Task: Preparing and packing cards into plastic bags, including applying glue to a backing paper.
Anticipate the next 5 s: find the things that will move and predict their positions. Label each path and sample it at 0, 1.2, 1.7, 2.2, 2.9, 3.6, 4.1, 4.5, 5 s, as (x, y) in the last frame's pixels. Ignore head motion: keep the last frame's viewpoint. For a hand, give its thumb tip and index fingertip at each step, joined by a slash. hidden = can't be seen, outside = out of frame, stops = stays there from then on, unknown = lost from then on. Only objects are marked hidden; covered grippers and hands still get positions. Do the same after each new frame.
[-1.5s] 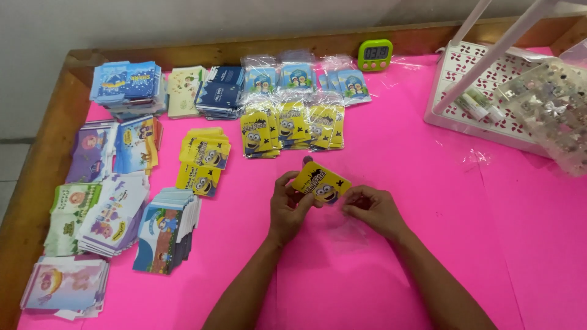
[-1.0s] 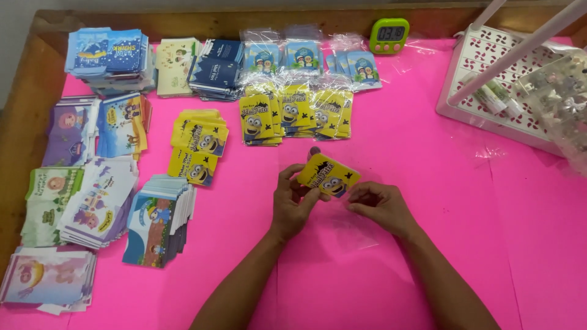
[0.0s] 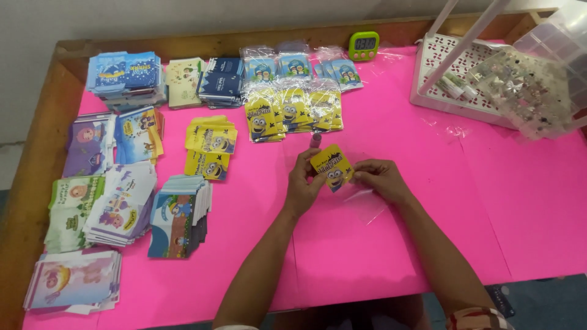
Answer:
yellow Minion card envelope: (332, 168) (330, 177) (337, 179) (345, 183) (358, 189) (360, 195) (358, 188) (357, 194) (343, 186)
clear plastic bag: (360, 198) (354, 192) (352, 191) (356, 189) (359, 191) (362, 197) (360, 190) (358, 192) (343, 185)
left hand: (323, 173)/(319, 151) (334, 179)/(320, 152) (341, 181)/(332, 155) (336, 179)/(340, 163) (344, 189)/(343, 176) (345, 190)/(345, 179) (340, 184)/(342, 172) (343, 190)/(342, 180) (333, 178)/(331, 169)
right hand: (355, 179)/(352, 170) (353, 184)/(353, 167) (351, 193)/(346, 170) (352, 187)/(351, 164) (356, 180)/(354, 162) (356, 178)/(356, 171) (354, 186)/(353, 165) (350, 187)/(348, 167) (348, 190)/(346, 164)

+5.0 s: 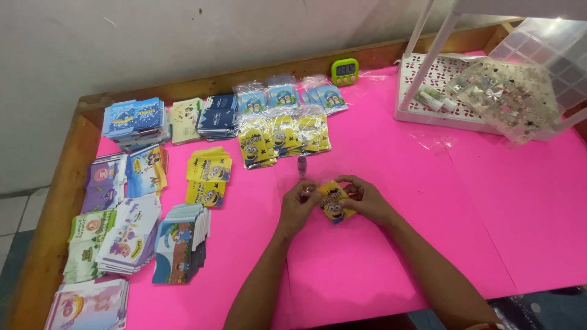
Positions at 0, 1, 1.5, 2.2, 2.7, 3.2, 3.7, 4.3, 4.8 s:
yellow Minion card envelope: (334, 202) (327, 203) (333, 194) (243, 149) (245, 132) (259, 142) stops
clear plastic bag: (334, 200) (326, 201) (330, 194) (244, 147) (243, 127) (258, 138) stops
yellow Minion card envelope with white backing: (208, 181) (208, 181) (208, 181) (208, 181) (208, 181) (208, 181) (208, 181) (210, 178) (260, 169)
left hand: (322, 194)/(320, 185) (320, 194)/(320, 188) (334, 203)/(324, 180) (249, 158)/(231, 151) (249, 142)/(231, 132) (245, 139)/(234, 135) (238, 156)/(239, 149) (225, 175)/(223, 168) (244, 167)/(241, 161)
right hand: (338, 205)/(336, 179) (341, 201)/(337, 194) (343, 191)/(343, 187) (343, 196)/(337, 184) stops

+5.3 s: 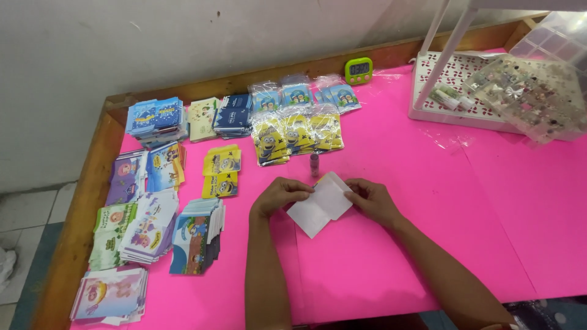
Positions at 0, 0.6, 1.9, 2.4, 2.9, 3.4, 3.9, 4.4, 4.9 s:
yellow Minion card envelope with white backing: (321, 204) (330, 212) (332, 213) (335, 218) (335, 216) (331, 212) stops
purple glue stick: (315, 165) (315, 165) (330, 172) (353, 180) (344, 176) (328, 172) (314, 168) (316, 171) (317, 175)
left hand: (308, 197)/(313, 192) (320, 173)/(304, 154) (337, 177)/(328, 162) (355, 183)/(357, 168) (346, 179)/(348, 163) (330, 174)/(331, 159) (320, 174)/(314, 156) (319, 176)/(317, 158) (320, 182)/(325, 167)
right hand: (347, 195)/(345, 184) (352, 192)/(347, 186) (349, 200)/(359, 179) (348, 201)/(360, 175) (347, 201)/(359, 178) (348, 201)/(359, 178) (348, 201)/(358, 178) (348, 200)/(358, 177) (346, 199)/(346, 176)

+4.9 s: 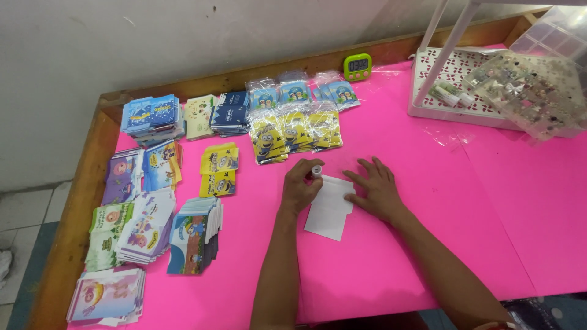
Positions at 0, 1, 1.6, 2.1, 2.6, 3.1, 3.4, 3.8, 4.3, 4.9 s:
purple glue stick: (315, 172) (320, 180) (299, 159) (280, 154) (303, 157) stops
left hand: (318, 179)/(323, 163) (320, 189)/(329, 174) (297, 164)/(289, 166) (275, 159)/(265, 147) (307, 160)/(284, 143) (305, 160)/(286, 147) (311, 183)/(310, 180) (314, 191)/(317, 181) (316, 193)/(321, 185) (319, 184)/(327, 170)
right hand: (345, 196)/(344, 172) (347, 196)/(346, 179) (347, 197)/(346, 180) (348, 197)/(346, 179) (348, 196)/(348, 177) (349, 196)/(346, 182) (350, 196)/(345, 184) (351, 195)/(345, 185) (348, 196)/(343, 188) (351, 196)/(341, 183)

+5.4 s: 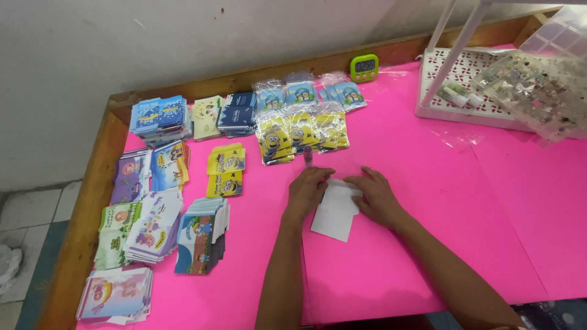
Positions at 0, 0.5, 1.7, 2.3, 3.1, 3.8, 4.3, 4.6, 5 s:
yellow Minion card envelope with white backing: (336, 209) (336, 211) (335, 206) (340, 199) (344, 197) (343, 197) (346, 198) (343, 201) (343, 203)
left hand: (324, 184)/(333, 172) (324, 188)/(331, 177) (325, 200)/(331, 177) (321, 203)/(332, 178) (327, 194)/(331, 174) (336, 190)/(330, 183) (341, 188)/(336, 184) (345, 196)/(336, 188) (347, 197)/(341, 189)
right hand: (356, 196)/(346, 180) (354, 197)/(346, 192) (332, 237)/(340, 185) (336, 216)/(343, 186) (350, 197)/(355, 169) (352, 198)/(352, 170) (357, 193)/(353, 185) stops

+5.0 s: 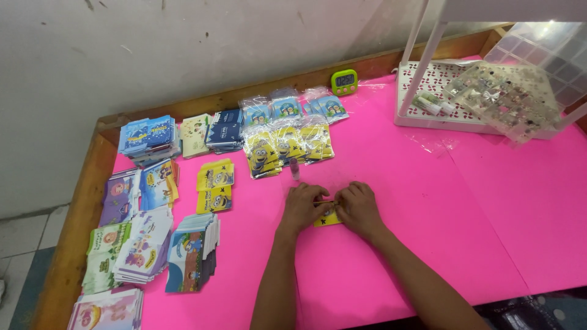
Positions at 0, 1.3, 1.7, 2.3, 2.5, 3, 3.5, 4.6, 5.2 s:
yellow Minion card envelope with white backing: (327, 213) (334, 215) (324, 207) (337, 185) (333, 189) (332, 193) (331, 197) (333, 201) (332, 202)
clear plastic bag: (433, 144) (433, 144) (433, 144) (433, 144) (433, 144) (433, 144) (398, 157) (343, 181) (338, 183)
left hand: (330, 207)/(324, 200) (331, 196)/(330, 194) (319, 189)/(320, 190) (316, 185)/(320, 177) (319, 191)/(313, 167) (323, 199)/(329, 191) (326, 200)/(328, 192) (326, 197)/(326, 198) (327, 194)/(325, 203)
right hand: (337, 206)/(337, 196) (335, 202)/(333, 201) (337, 203)/(334, 202) (353, 190)/(355, 189) (349, 194)/(350, 192) (374, 168)/(411, 155) (398, 165)/(400, 163) (355, 186)/(357, 164) (359, 182)/(358, 169)

